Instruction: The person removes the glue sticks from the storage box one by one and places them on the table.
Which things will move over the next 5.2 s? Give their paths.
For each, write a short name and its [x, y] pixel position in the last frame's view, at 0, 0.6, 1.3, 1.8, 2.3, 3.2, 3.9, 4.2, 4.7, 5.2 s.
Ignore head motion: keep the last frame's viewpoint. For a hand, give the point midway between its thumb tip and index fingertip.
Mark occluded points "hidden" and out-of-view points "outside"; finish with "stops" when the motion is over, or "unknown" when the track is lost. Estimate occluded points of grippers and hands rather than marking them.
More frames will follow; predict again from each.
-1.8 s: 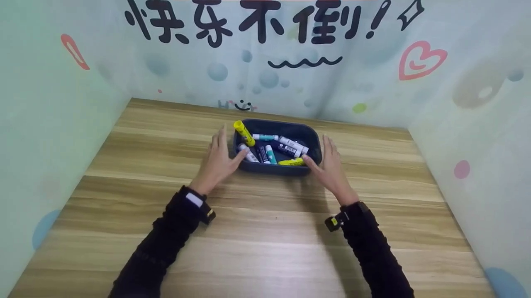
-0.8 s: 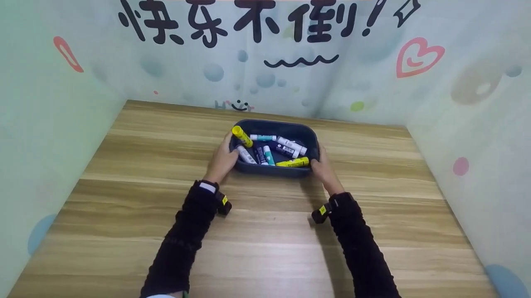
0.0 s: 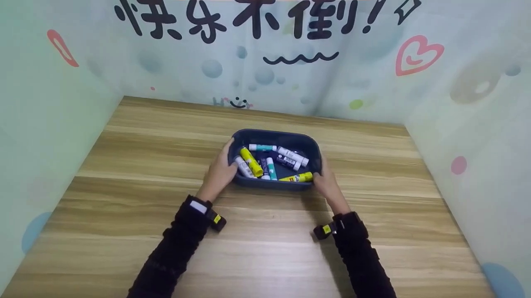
dark blue storage box: [275, 160] [278, 176] stops
white glue stick: [293, 156] [297, 172] [292, 171] [292, 174] [297, 169] [353, 181] [350, 187] [345, 185] stops
dark purple glue stick: [287, 162] [290, 177] [288, 181] [288, 181] [288, 181] [288, 181] [288, 181] [288, 181] [288, 181] [283, 180]
yellow glue stick: [296, 177] [299, 196] [304, 193] stops
teal and white glue stick: [271, 169] [273, 186] [276, 190] stops
white glue stick: [244, 167] [245, 185] stops
yellow glue stick: [251, 162] [253, 178] stops
dark purple glue stick: [264, 169] [265, 186] stops
teal and white glue stick: [262, 147] [264, 162] stops
left hand: [233, 144] [234, 161] stops
right hand: [317, 157] [320, 173] [295, 168] [292, 172] [295, 169] [346, 174] [350, 167] [332, 150] [277, 170] [279, 172]

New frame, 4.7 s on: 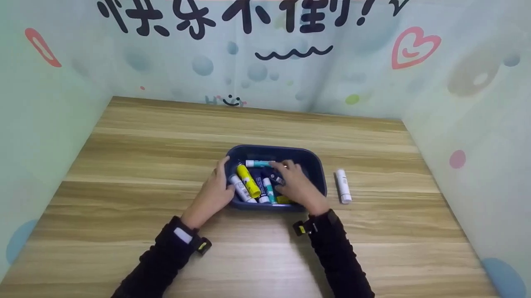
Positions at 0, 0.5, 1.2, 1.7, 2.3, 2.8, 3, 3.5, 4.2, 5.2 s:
dark purple glue stick: [277, 179] [277, 179] [296, 162] [346, 163] [352, 184] [346, 186] stops
yellow glue stick: [284, 199] [284, 199] [284, 199] [284, 199] [284, 199] [284, 199] [284, 199] [287, 200] [288, 184] [365, 177]
right hand: [272, 169] [275, 171] [297, 158] [347, 160] [352, 177] [352, 162] [329, 160] [289, 192] [287, 181] [358, 164]

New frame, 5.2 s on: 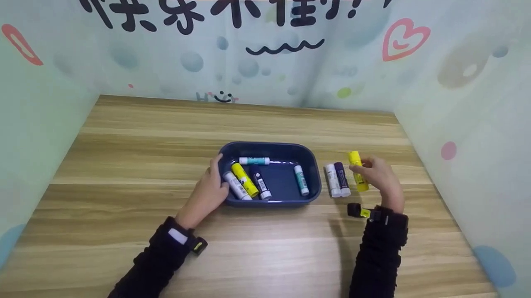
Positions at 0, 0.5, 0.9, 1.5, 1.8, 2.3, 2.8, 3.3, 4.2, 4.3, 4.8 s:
yellow glue stick: [358, 171] [360, 178] [352, 179] [342, 182] stops
teal and white glue stick: [301, 180] [301, 180] [301, 180] [301, 180] [301, 180] [299, 179] [294, 170] [299, 171] [360, 174] [359, 174] [349, 179]
right hand: [351, 158] [354, 168] [352, 168] [353, 158] [333, 146] [294, 169] [291, 171] [294, 164] [359, 165] [358, 166] [355, 169]

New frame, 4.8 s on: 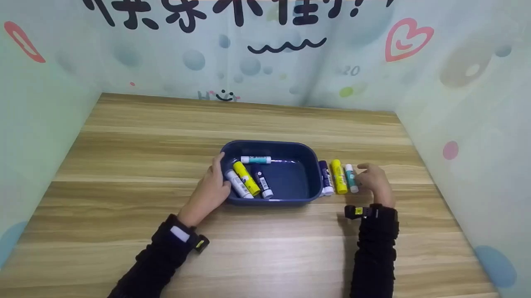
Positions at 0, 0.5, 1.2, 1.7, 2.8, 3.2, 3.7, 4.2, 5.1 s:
white glue stick: [238, 184] [238, 184] [238, 184] [238, 184] [238, 184] [238, 184] [247, 194] [251, 187] [259, 175]
left hand: [224, 161] [224, 161] [224, 161] [224, 161] [224, 161] [233, 162] [244, 173] [251, 171] [258, 171]
right hand: [356, 168] [357, 165] [353, 159] [334, 147] [310, 156] stops

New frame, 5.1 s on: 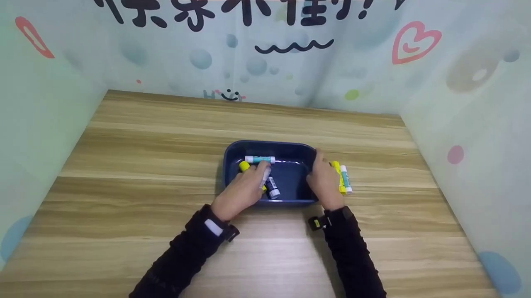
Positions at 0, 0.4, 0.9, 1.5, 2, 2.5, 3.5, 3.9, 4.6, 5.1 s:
white glue stick: [265, 175] [245, 166] [201, 163] [181, 172] [186, 171] stops
yellow glue stick: [246, 168] [246, 168] [246, 168] [246, 168] [246, 168] [246, 168] [250, 175] [247, 167] [220, 151] [173, 158]
left hand: [263, 171] [246, 152] [204, 148] [185, 156] [188, 149] [231, 136] [256, 171] [254, 171] [226, 142] [179, 148]

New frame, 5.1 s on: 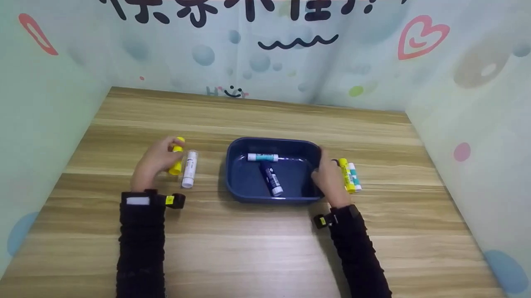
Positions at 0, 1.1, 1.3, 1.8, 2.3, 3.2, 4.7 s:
yellow glue stick: [177, 156] [169, 168] stops
dark purple glue stick: [272, 180] [272, 180] [272, 180] [274, 182] [262, 178] [245, 160] [159, 163]
left hand: [182, 145] [183, 134] [221, 137] [275, 171] [265, 176] [251, 153] [157, 150]

